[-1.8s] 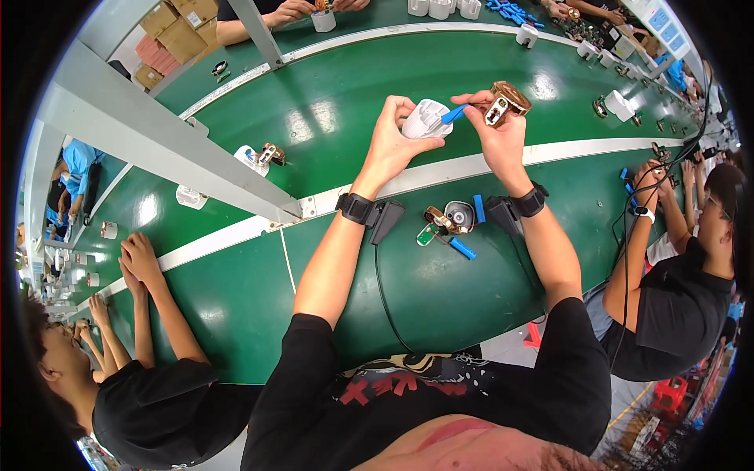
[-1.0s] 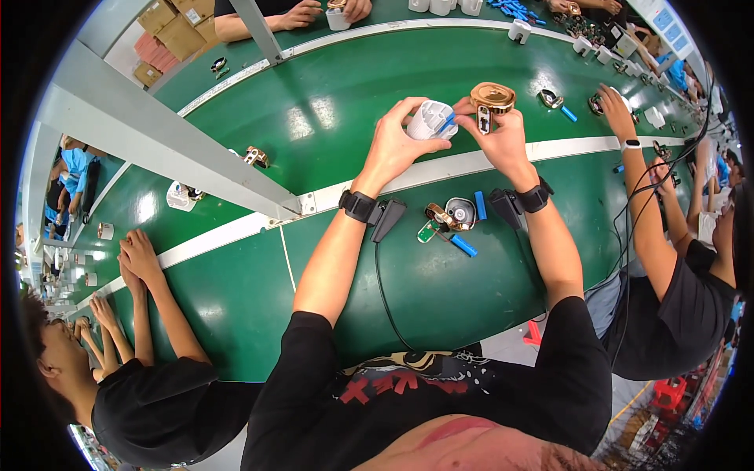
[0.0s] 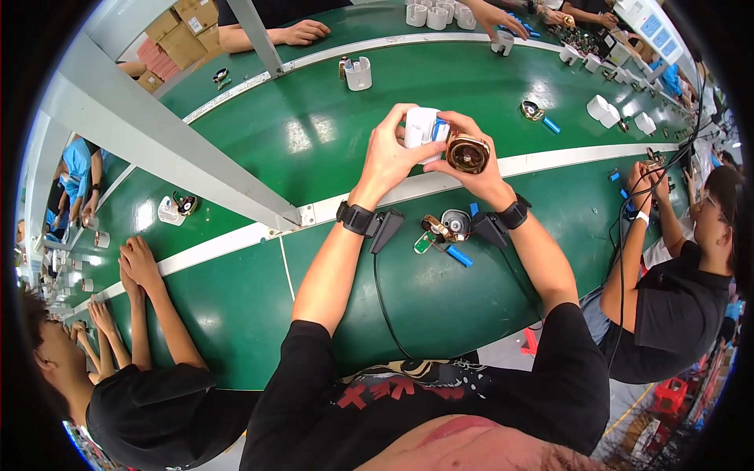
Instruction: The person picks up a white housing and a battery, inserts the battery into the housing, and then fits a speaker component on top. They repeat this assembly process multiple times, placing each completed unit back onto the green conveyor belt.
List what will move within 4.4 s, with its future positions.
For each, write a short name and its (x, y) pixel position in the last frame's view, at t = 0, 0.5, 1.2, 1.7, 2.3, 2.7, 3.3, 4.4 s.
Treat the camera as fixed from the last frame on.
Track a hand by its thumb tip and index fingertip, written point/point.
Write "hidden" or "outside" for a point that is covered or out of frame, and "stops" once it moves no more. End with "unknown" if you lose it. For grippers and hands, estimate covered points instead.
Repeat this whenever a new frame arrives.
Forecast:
white plastic housing: (425, 132) (409, 125) (351, 134) (308, 144) stops
gold speaker with wired blue battery: (467, 153) (450, 140) (345, 134) stops
gold speaker with wired blue battery: (533, 112) (533, 112) (517, 116) (505, 118) (471, 123) (468, 124) (468, 127) (474, 119)
left hand: (439, 145)/(423, 115) (421, 137)/(397, 111) (372, 118)/(346, 91) (425, 164)/(426, 151) (401, 148)/(401, 142) (393, 145)/(393, 140) (379, 142)/(377, 139) (378, 136)/(379, 132)
right hand: (427, 171)/(438, 117) (443, 152)/(444, 113) (521, 130)/(526, 126) (486, 122)/(481, 115) (463, 134)/(463, 133) (461, 136)/(461, 134) (460, 137)/(459, 135) (466, 132)/(464, 130)

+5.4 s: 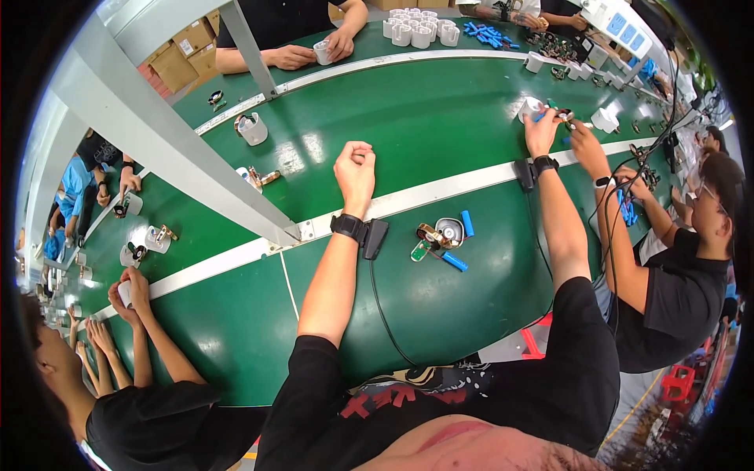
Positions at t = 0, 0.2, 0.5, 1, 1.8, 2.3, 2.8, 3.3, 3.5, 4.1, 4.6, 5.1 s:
white plastic housing: (530, 110) (517, 108) (413, 125) (383, 146) (405, 163) (413, 166) (418, 165) (409, 157) (408, 152) (409, 152) (343, 141) (287, 157)
gold speaker with wired blue battery: (558, 113) (529, 94) (445, 105) (449, 128) (451, 115) (445, 113) (447, 112) (415, 112) (422, 117) (420, 115) (340, 123) hidden
white plastic housing: (554, 115) (554, 115) (554, 115) (554, 115) (554, 115) (554, 115) (554, 115) (554, 115) (554, 115) (554, 115) (433, 117) (433, 115)
left hand: (368, 152)/(368, 148) (369, 152)/(369, 148) (397, 156)/(382, 136) (404, 157)/(380, 128) (420, 180)/(397, 139) (414, 187)/(419, 145) (410, 186)/(417, 147) (398, 174)/(405, 140) (394, 168)/(403, 136) (395, 170)/(402, 135) (351, 159)/(331, 132) (364, 144)/(334, 119)
right hand: (535, 111)/(545, 112) (519, 115)/(529, 112) (442, 129)/(448, 122) (445, 131)/(431, 130) (435, 138)/(432, 126) (436, 143)/(434, 134) (437, 142)/(436, 134) (420, 165)/(419, 139) (408, 185)/(408, 131) (415, 179)/(411, 134) (449, 139)/(444, 125) (440, 143)/(435, 124)

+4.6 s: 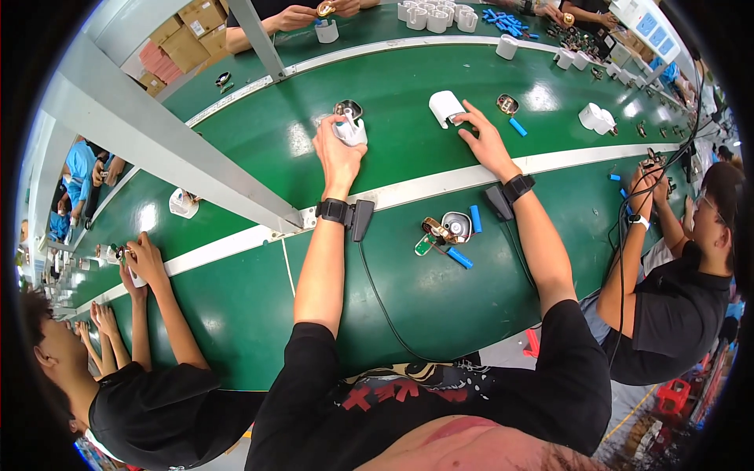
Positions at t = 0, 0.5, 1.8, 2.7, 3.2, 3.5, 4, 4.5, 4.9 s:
white plastic housing: (350, 131) (270, 154) stops
gold speaker with wired blue battery: (348, 112) hidden (269, 135) stops
white plastic housing: (447, 108) (443, 108) (404, 145) (420, 153) (424, 154) (425, 156) (426, 157) (420, 153) (419, 155)
gold speaker with wired blue battery: (508, 106) (508, 106) (476, 116) (473, 114) (455, 112) (453, 112) (446, 115) (430, 112) (411, 116)
left hand: (362, 146)/(341, 119) (375, 132)/(344, 106) (410, 164)/(399, 141) (430, 176)/(416, 141) (433, 181)/(434, 137) (429, 182)/(432, 136) (428, 180)/(430, 138) (421, 169)/(422, 134) (417, 168)/(421, 136)
right hand: (464, 129)/(460, 115) (454, 134)/(450, 114) (475, 113)/(463, 116) (446, 133)/(441, 122) (444, 139)/(442, 129) (443, 143)/(441, 133) (440, 146)/(436, 134) (431, 180)/(420, 135) (426, 178)/(420, 130)

